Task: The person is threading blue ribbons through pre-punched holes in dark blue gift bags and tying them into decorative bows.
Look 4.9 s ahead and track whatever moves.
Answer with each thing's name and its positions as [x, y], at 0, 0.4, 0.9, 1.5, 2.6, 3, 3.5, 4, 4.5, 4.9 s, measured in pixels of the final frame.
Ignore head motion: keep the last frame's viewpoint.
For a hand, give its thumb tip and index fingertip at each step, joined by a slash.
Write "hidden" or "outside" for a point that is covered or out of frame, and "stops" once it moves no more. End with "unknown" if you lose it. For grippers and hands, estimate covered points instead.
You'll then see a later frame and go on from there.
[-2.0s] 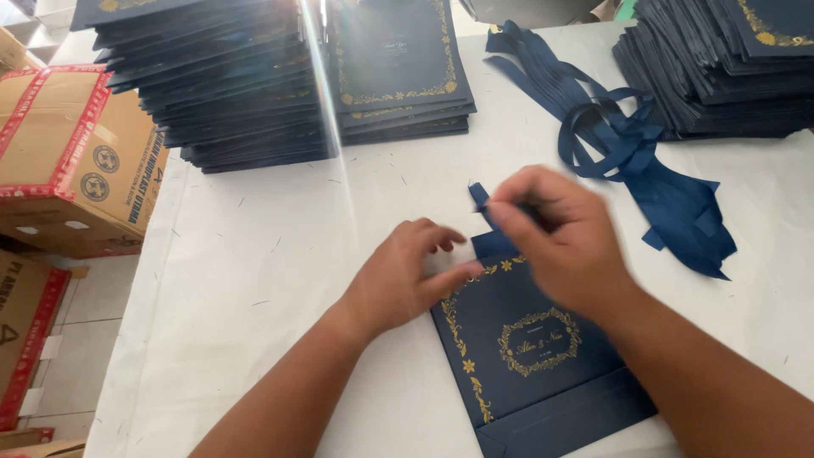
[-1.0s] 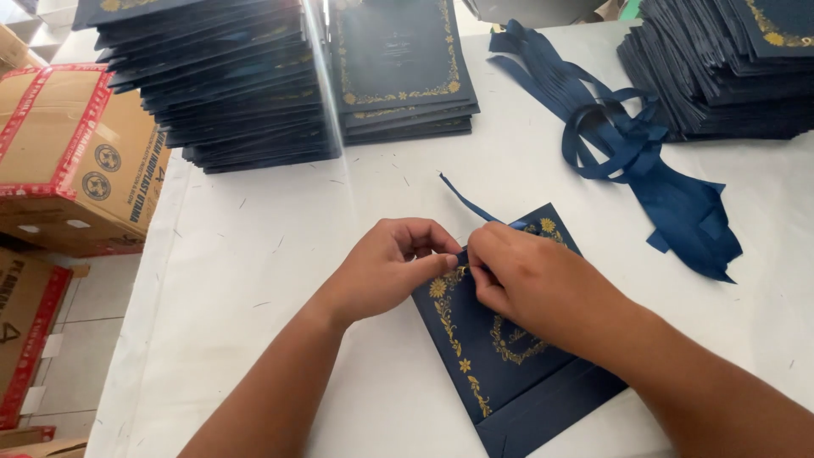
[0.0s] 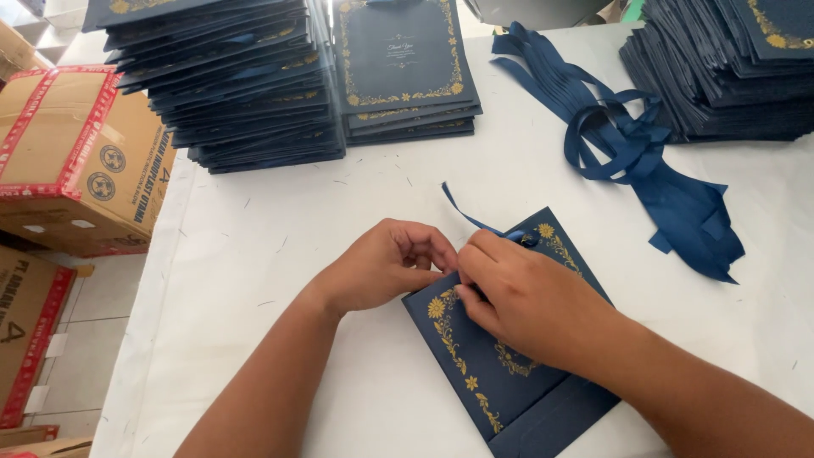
navy gift bag with gold trim: [524, 335] [518, 362] [521, 364] [484, 363] [489, 375] [472, 369] stops
blue satin ribbon: [493, 230] [437, 273] [486, 276] [465, 271] [459, 287] [459, 287] [453, 282] [445, 235] [440, 220] [438, 223]
left hand: [449, 277]/[457, 272] [382, 201]/[381, 187] [426, 261]/[392, 279] [406, 221]/[392, 236] [414, 233]/[400, 245] [428, 229]/[416, 242] [394, 164]/[399, 167] [430, 184]/[433, 179] [419, 171]/[434, 177] [428, 172]/[435, 182]
right hand: [462, 289]/[470, 285] [442, 308]/[451, 277] [477, 253]/[505, 248] [477, 204]/[491, 217] [473, 225]/[493, 239] [472, 234]/[483, 229] [465, 236]/[454, 188] [426, 205]/[438, 206] [439, 193]/[449, 206] [432, 188]/[427, 180]

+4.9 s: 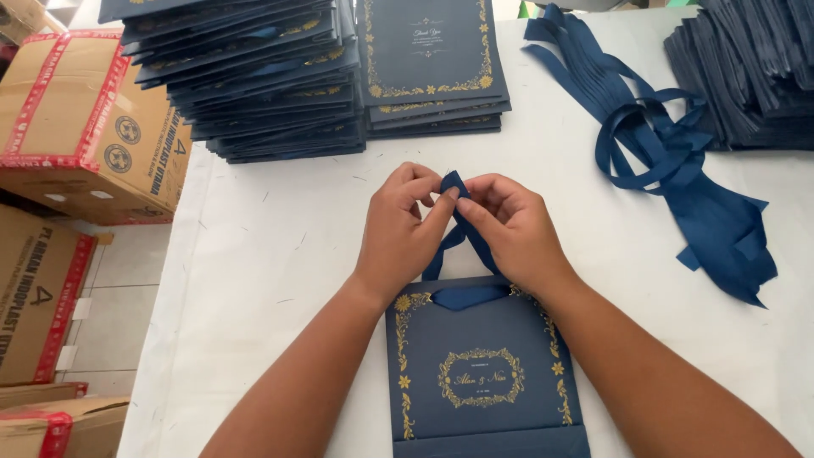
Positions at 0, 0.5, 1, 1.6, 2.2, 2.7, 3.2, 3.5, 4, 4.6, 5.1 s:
navy gift bag with gold trim: [483, 379] [483, 379] [483, 379] [483, 379] [483, 379] [483, 379] [483, 379] [473, 353] [475, 301] [459, 344] [460, 342]
blue satin ribbon: [460, 235] [463, 237] [468, 237] [469, 239] [473, 238] [472, 244] [466, 244] [453, 233] [451, 193] [421, 254] [423, 253]
left hand: [454, 185]/[461, 193] [437, 176]/[444, 188] [448, 200]/[460, 180] [453, 205]/[459, 180] [450, 201]/[470, 177] [468, 217]/[474, 191] [464, 197]/[475, 195] [424, 162]/[444, 158] [433, 162]/[442, 177] [415, 250]/[418, 262] [415, 255]/[415, 264]
right hand: [457, 199]/[451, 189] [448, 204]/[443, 205] [456, 205]/[454, 211] [458, 215]/[457, 221] [463, 206]/[461, 210] [452, 217]/[454, 222] [451, 221]/[455, 203] [459, 218]/[468, 187] [466, 199]/[468, 194] [426, 259]/[427, 264] [425, 246]/[423, 254]

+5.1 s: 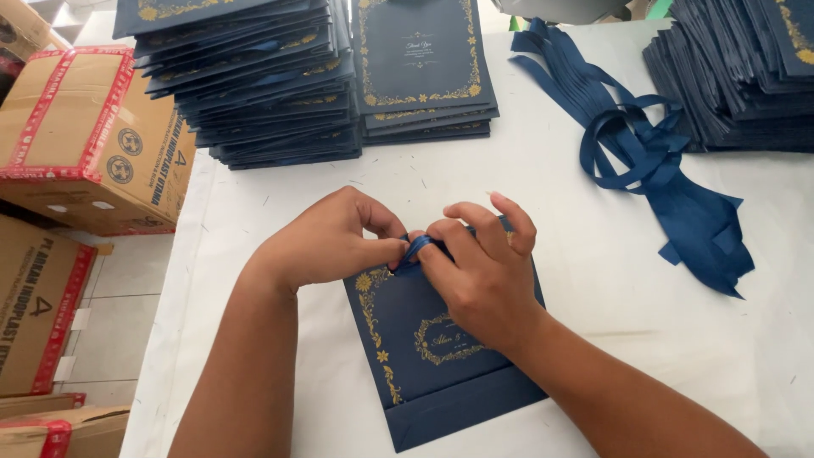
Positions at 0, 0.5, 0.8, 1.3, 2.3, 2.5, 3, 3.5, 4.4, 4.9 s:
navy gift bag with gold trim: [455, 333] [461, 332] [464, 329] [462, 326] [462, 326] [462, 326] [462, 326] [470, 305] [459, 309] [468, 316]
blue satin ribbon: [418, 248] [431, 231] [431, 230] [440, 230] [445, 229] [444, 226] [443, 215] [440, 192] [424, 219] [435, 226]
left hand: [411, 250]/[411, 259] [425, 227]/[418, 158] [419, 234]/[424, 153] [443, 225]/[439, 142] [442, 214]/[437, 152] [436, 211]/[427, 159] [442, 191]/[426, 157] [433, 192]/[415, 179] [419, 232]/[406, 191] [426, 235]/[425, 184]
right hand: [420, 241]/[418, 249] [435, 222]/[442, 233] [440, 232]/[442, 237] [459, 218]/[450, 233] [469, 216]/[451, 216] [473, 211]/[463, 203] [448, 208]/[450, 199] [441, 209]/[440, 165] [437, 221]/[410, 200] [440, 226]/[447, 243]

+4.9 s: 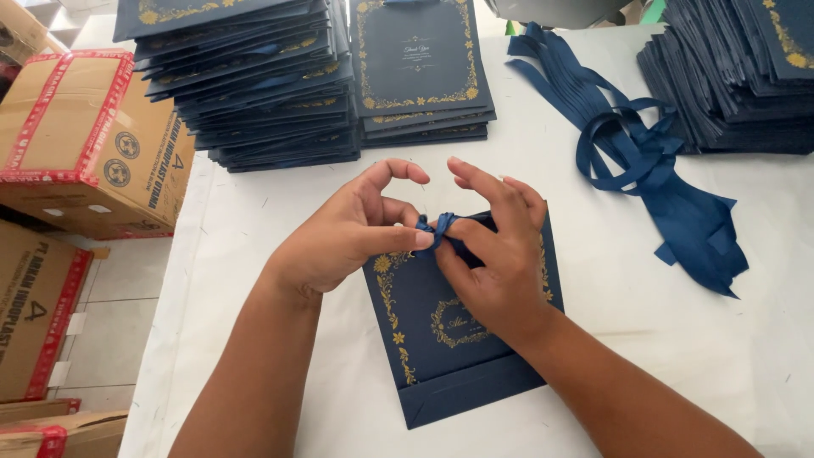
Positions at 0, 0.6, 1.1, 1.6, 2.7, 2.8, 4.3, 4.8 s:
navy gift bag with gold trim: [468, 318] [463, 311] [450, 316] [454, 318] [471, 312] stops
left hand: [426, 238]/[425, 187] [427, 238]/[426, 186] [410, 211]/[425, 149] [416, 213]/[411, 127] [424, 200]/[400, 144] [429, 211]/[410, 138] [439, 198]/[415, 142] [445, 205]/[432, 139]
right hand: [439, 229]/[447, 245] [445, 225]/[438, 237] [439, 223]/[439, 217] [447, 215]/[436, 204] [435, 211]/[441, 207] [443, 212]/[444, 208] [445, 211]/[445, 192] [447, 208]/[465, 193]

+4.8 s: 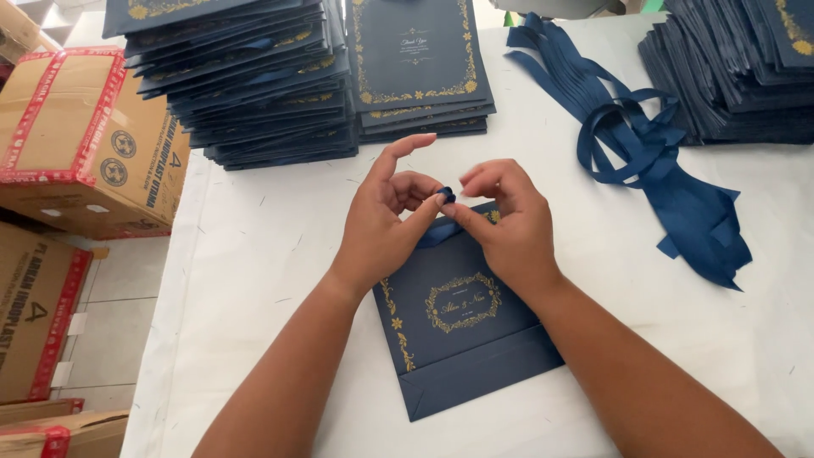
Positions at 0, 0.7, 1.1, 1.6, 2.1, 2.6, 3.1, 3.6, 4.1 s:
navy gift bag with gold trim: [467, 305] [467, 305] [490, 313] [479, 325] stops
blue satin ribbon: [441, 216] [450, 228] [457, 221] [448, 229] [447, 231] [438, 244] [439, 233] stops
left hand: [442, 200]/[428, 133] [447, 198]/[461, 177] [446, 186]/[449, 182] [450, 224]/[450, 204] [451, 233]/[449, 213] [439, 219]/[440, 222] [439, 192]/[441, 201] [436, 192]/[438, 199] [430, 200]/[433, 196]
right hand: [444, 202]/[462, 187] [452, 193]/[460, 191] [467, 191]/[473, 190] [454, 208]/[465, 206] [454, 212]/[459, 217] [440, 228]/[445, 229] [441, 221]/[446, 208] [443, 208]/[438, 205] [443, 211]/[444, 211]

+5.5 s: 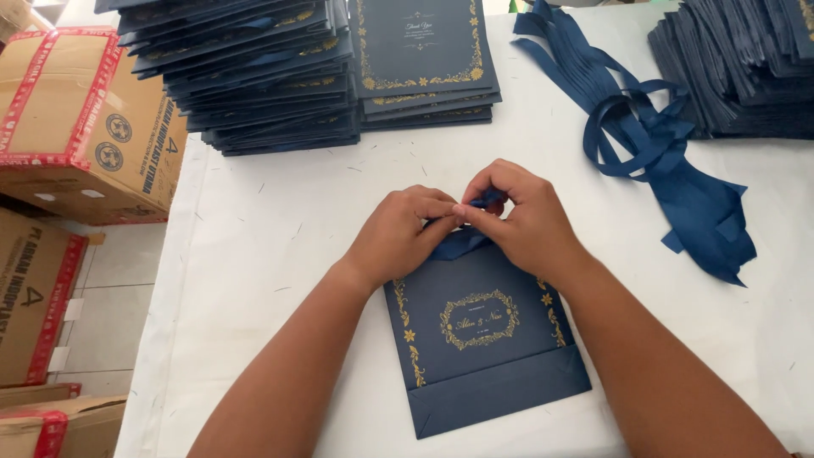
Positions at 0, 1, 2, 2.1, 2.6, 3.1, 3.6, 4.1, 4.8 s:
navy gift bag with gold trim: [482, 323] [482, 323] [482, 323] [482, 323] [482, 323] [530, 310] [580, 347] [606, 358] [526, 277]
blue satin ribbon: [463, 229] [463, 229] [462, 228] [465, 224] [463, 225] [570, 183] [600, 360] [573, 373] [542, 225]
left hand: [461, 219]/[469, 220] [461, 214]/[466, 209] [467, 212]/[466, 197] [462, 207]/[464, 205] [462, 206]/[469, 202] [451, 274]/[460, 258] [528, 420]/[524, 434] [559, 455]/outside [424, 239]/[432, 215]
right hand: [457, 212]/[464, 200] [466, 204]/[470, 201] [469, 197]/[470, 195] [466, 205]/[468, 192] [476, 208]/[474, 200] [660, 116]/[676, 117] [638, 389]/[660, 318] [572, 457]/[583, 354] [799, 319]/[662, 170]

